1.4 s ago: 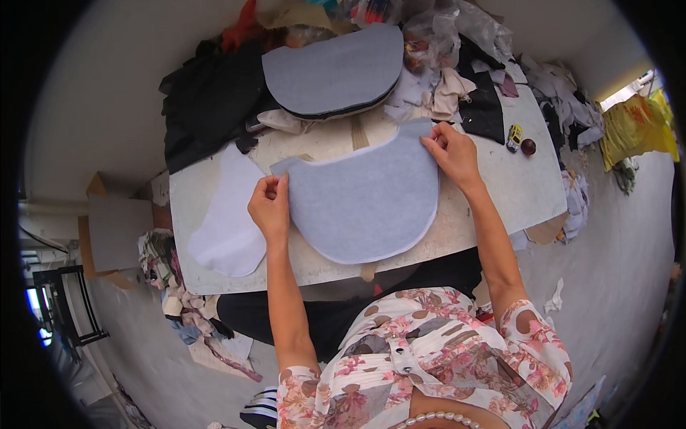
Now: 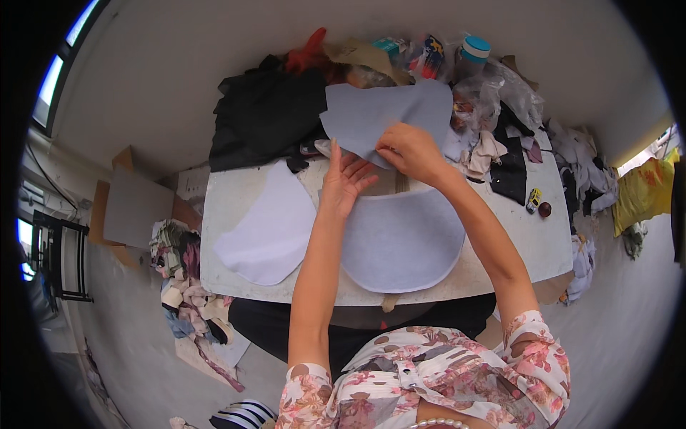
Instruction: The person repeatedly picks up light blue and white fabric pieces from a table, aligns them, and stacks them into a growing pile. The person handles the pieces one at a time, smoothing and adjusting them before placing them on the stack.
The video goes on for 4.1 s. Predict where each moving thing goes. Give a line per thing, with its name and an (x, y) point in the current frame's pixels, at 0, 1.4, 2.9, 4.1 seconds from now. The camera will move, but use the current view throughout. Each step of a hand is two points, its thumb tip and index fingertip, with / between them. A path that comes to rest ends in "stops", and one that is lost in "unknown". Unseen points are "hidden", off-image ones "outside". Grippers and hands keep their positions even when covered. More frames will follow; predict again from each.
blue-grey curved fabric piece: (386, 116) (404, 242) (397, 238) (403, 232)
sheer white interfacing piece: (272, 231) (272, 231) (272, 231) (245, 240)
left hand: (339, 145)/(355, 150) (299, 220)/(307, 208) (331, 201)/(321, 204) (290, 252)/(285, 240)
right hand: (383, 154)/(384, 152) (503, 192)/(491, 182) (418, 278)/(412, 278) (296, 242)/(294, 235)

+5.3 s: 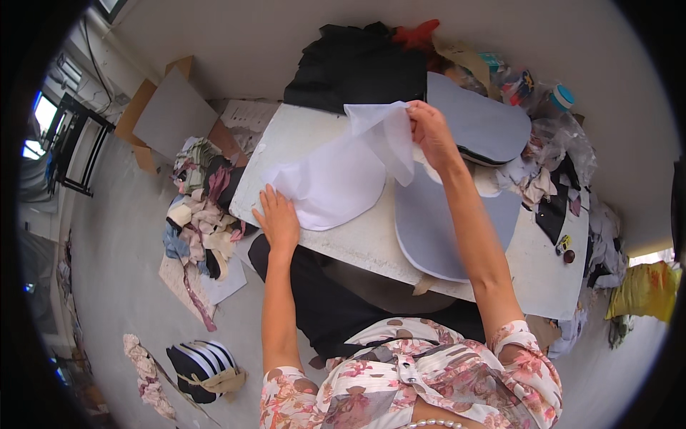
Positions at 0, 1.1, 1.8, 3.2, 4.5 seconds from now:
sheer white interfacing piece: (370, 145) (417, 238) (448, 257) (453, 233) (447, 239)
blue-grey curved fabric piece: (479, 121) (479, 121) (479, 121) (479, 121) (471, 138)
left hand: (290, 204)/(278, 192) (358, 227)/(361, 215) (365, 216)/(363, 213) (423, 207)/(421, 179) (431, 120)/(428, 121)
right hand: (411, 108)/(404, 111) (423, 223)/(403, 176) (502, 251)/(508, 238) (476, 222)/(493, 194) (471, 172)/(468, 162)

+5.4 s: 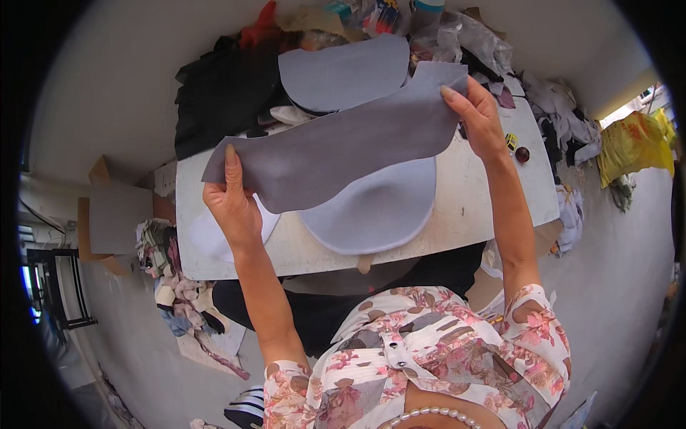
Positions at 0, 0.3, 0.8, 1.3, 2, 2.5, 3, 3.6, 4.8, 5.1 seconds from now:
blue-grey curved fabric piece: (348, 145) (358, 199) (362, 199) (363, 198) (365, 201) (359, 193) stops
sheer white interfacing piece: (214, 236) (214, 236) (214, 236) (214, 236) (214, 236) (214, 236) (225, 216) (263, 141) (294, 279) (354, 239)
left hand: (229, 157)/(237, 145) (248, 182)/(252, 176) (295, 165)/(290, 175) (294, 161)/(286, 170) (328, 184)/(312, 160) (206, 226)/(205, 213) (220, 249)/(208, 242) (238, 232)/(234, 227) (217, 288)/(208, 283) (266, 210)/(263, 202)
right hand: (447, 94)/(433, 80) (461, 131)/(446, 118) (424, 145)/(432, 143) (420, 143)/(432, 140) (391, 171)/(393, 137) (308, 186)/(304, 179) (241, 226)/(241, 224) (368, 92)/(358, 97) (395, 217)/(397, 198) (421, 187)/(425, 165)

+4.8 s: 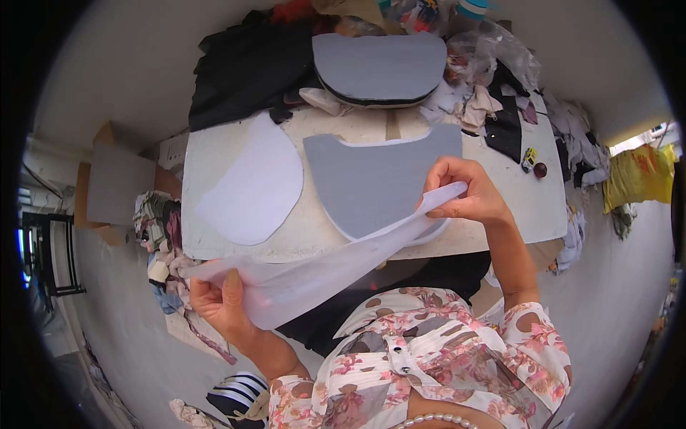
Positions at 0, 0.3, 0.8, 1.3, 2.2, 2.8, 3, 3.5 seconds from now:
sheer white interfacing piece: (327, 268) (379, 233) (382, 201) (382, 195) (389, 189) (388, 195) stops
left hand: (230, 271)/(220, 264) (289, 191)/(286, 183) (306, 167)/(307, 169) (313, 155)/(307, 158) (367, 180)/(377, 160) (370, 189)/(375, 160) (367, 189)/(369, 154) (363, 196)/(357, 157)
right hand: (428, 214)/(430, 195) (450, 188)/(455, 167) (447, 158)/(450, 139) (442, 148)/(453, 125) (404, 241)/(405, 232) (418, 214)/(419, 186) (406, 193)/(411, 151) (418, 179)/(422, 144)

